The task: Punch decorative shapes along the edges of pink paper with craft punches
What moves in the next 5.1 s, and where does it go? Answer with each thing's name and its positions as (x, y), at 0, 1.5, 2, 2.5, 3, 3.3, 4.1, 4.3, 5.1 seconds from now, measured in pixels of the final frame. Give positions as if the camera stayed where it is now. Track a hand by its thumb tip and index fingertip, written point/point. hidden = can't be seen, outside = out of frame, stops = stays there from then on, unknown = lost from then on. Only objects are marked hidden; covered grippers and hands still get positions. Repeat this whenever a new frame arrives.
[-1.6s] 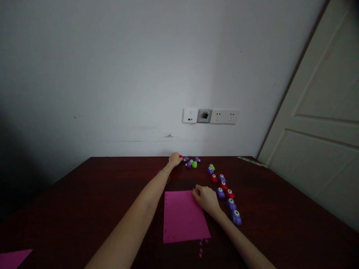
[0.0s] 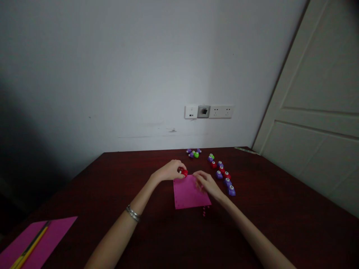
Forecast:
red craft punch: (184, 173) (194, 185) (194, 192) (194, 193) (194, 193) (193, 194) (190, 195) (191, 194) (193, 191)
pink paper sheet with punched edges: (190, 192) (190, 192) (190, 192) (189, 191) (189, 190) (188, 182) (189, 172) stops
left hand: (183, 176)/(187, 174) (175, 172)/(175, 170) (176, 182)/(174, 176) (175, 184)/(174, 177) (177, 177)/(176, 178) (176, 171)/(173, 173) (175, 163)/(173, 165) stops
right hand: (195, 174)/(193, 179) (194, 187)/(192, 192) (192, 196)/(191, 197) (193, 193)/(193, 195) (194, 190)/(194, 197) (192, 194)/(192, 198) (189, 199)/(188, 200) (189, 197)/(188, 200) (192, 191)/(192, 197)

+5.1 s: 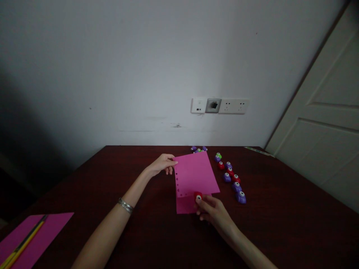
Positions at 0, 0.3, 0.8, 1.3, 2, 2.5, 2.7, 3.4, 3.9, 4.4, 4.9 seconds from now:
red craft punch: (198, 197) (197, 197) (196, 198) (196, 198) (197, 198) (194, 200) (193, 204) (195, 207) (196, 207) (194, 208) (193, 208)
pink paper sheet with punched edges: (196, 174) (198, 177) (200, 177) (200, 179) (200, 180) (197, 185) (196, 189) (193, 191) stops
left hand: (179, 163)/(176, 164) (181, 165)/(179, 165) (182, 166)/(180, 166) (182, 167)/(180, 168) (183, 168)/(180, 168) (183, 174)/(179, 175) (181, 178)/(178, 178) (180, 181)/(177, 182) (179, 181)/(178, 182) (180, 181)/(179, 181) (179, 179)/(176, 179)
right hand: (197, 198)/(196, 203) (196, 198)/(196, 206) (195, 198)/(195, 206) (196, 198)/(196, 206) (196, 198)/(197, 207) (194, 197)/(195, 209) (191, 199)/(195, 213) (194, 204)/(205, 219) (199, 217)/(197, 204) (196, 217)/(195, 208) (199, 214)/(199, 205)

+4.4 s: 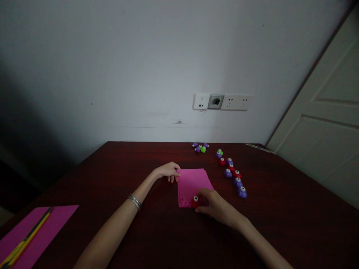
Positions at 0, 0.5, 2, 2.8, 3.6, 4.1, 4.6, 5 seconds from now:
left hand: (181, 176)/(181, 176) (181, 174)/(178, 174) (193, 185)/(187, 191) (197, 200)/(188, 204) (197, 200)/(189, 204) (197, 201)/(191, 205) (188, 178)/(183, 178) (189, 181)/(186, 173)
right hand: (198, 210)/(197, 201) (200, 207)/(201, 198) (193, 194)/(205, 207) (193, 198)/(203, 209) (193, 203)/(203, 207) (193, 203)/(202, 207) (194, 199)/(204, 210) (197, 195)/(203, 201)

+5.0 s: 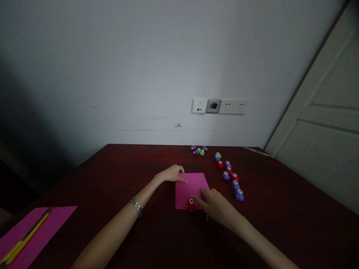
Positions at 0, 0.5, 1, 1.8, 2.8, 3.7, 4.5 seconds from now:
red craft punch: (191, 205) (192, 204) (192, 204) (194, 196) (202, 188) (201, 184) (202, 181)
pink paper sheet with punched edges: (192, 191) (193, 190) (193, 190) (195, 186) (199, 166) (199, 164) (200, 162)
left hand: (187, 184)/(184, 175) (183, 191)/(183, 175) (183, 191)/(182, 175) (182, 174)/(176, 167) (185, 163)/(185, 162) (185, 160)/(185, 158) (185, 159)/(185, 158)
right hand: (194, 197)/(200, 203) (190, 206)/(196, 209) (192, 207)/(195, 210) (194, 200)/(197, 202) (200, 192)/(206, 194) (199, 190)/(205, 192) (200, 187)/(207, 188)

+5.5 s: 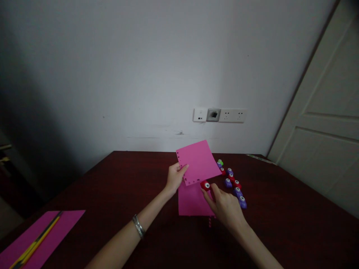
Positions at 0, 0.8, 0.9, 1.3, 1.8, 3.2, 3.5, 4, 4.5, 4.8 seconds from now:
red craft punch: (205, 186) (254, 194) (253, 196) (251, 198) hidden (252, 198) stops
pink paper sheet with punched edges: (198, 162) (186, 162) (186, 165) (187, 178) (190, 192) (196, 197) stops
left hand: (189, 166)/(189, 164) (178, 164)/(178, 163) (178, 166)/(178, 166) (179, 178)/(180, 177) (181, 185)/(181, 187) (178, 188)/(177, 195) (178, 189)/(177, 195) (181, 185)/(177, 192) (195, 162)/(194, 160) (200, 160)/(200, 158)
right hand: (204, 192)/(212, 194) (251, 193)/(256, 200) (249, 195)/(255, 202) (248, 199)/(253, 204) (246, 191)/(252, 199) (206, 197)/(207, 185) (205, 200)/(205, 180) (206, 194)/(208, 178) (211, 187)/(208, 189) (212, 189)/(212, 194)

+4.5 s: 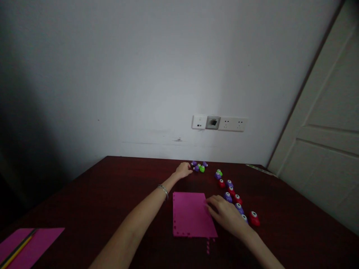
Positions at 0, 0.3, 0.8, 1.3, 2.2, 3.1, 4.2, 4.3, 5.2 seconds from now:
pink paper sheet with punched edges: (192, 214) (192, 214) (192, 214) (192, 214) (192, 214) (192, 214) (192, 213) (192, 212) (185, 189)
purple craft punch: (196, 169) (196, 169) (197, 166) (195, 162) (195, 200) (198, 212) (198, 214) (198, 214) (208, 207)
left hand: (192, 172)/(191, 170) (198, 170)/(198, 168) (197, 170)/(197, 169) (196, 166)/(196, 163) (192, 203)/(200, 202) (170, 190)/(173, 191) (179, 195)/(178, 197) (180, 198)/(179, 199) (174, 176)/(172, 178)
right hand: (209, 205)/(206, 206) (210, 206)/(210, 212) (211, 206)/(212, 213) (212, 203)/(213, 210) (197, 202)/(194, 208) (198, 212)/(196, 218) (197, 214)/(196, 222) (197, 214)/(196, 220) (205, 209)/(202, 209)

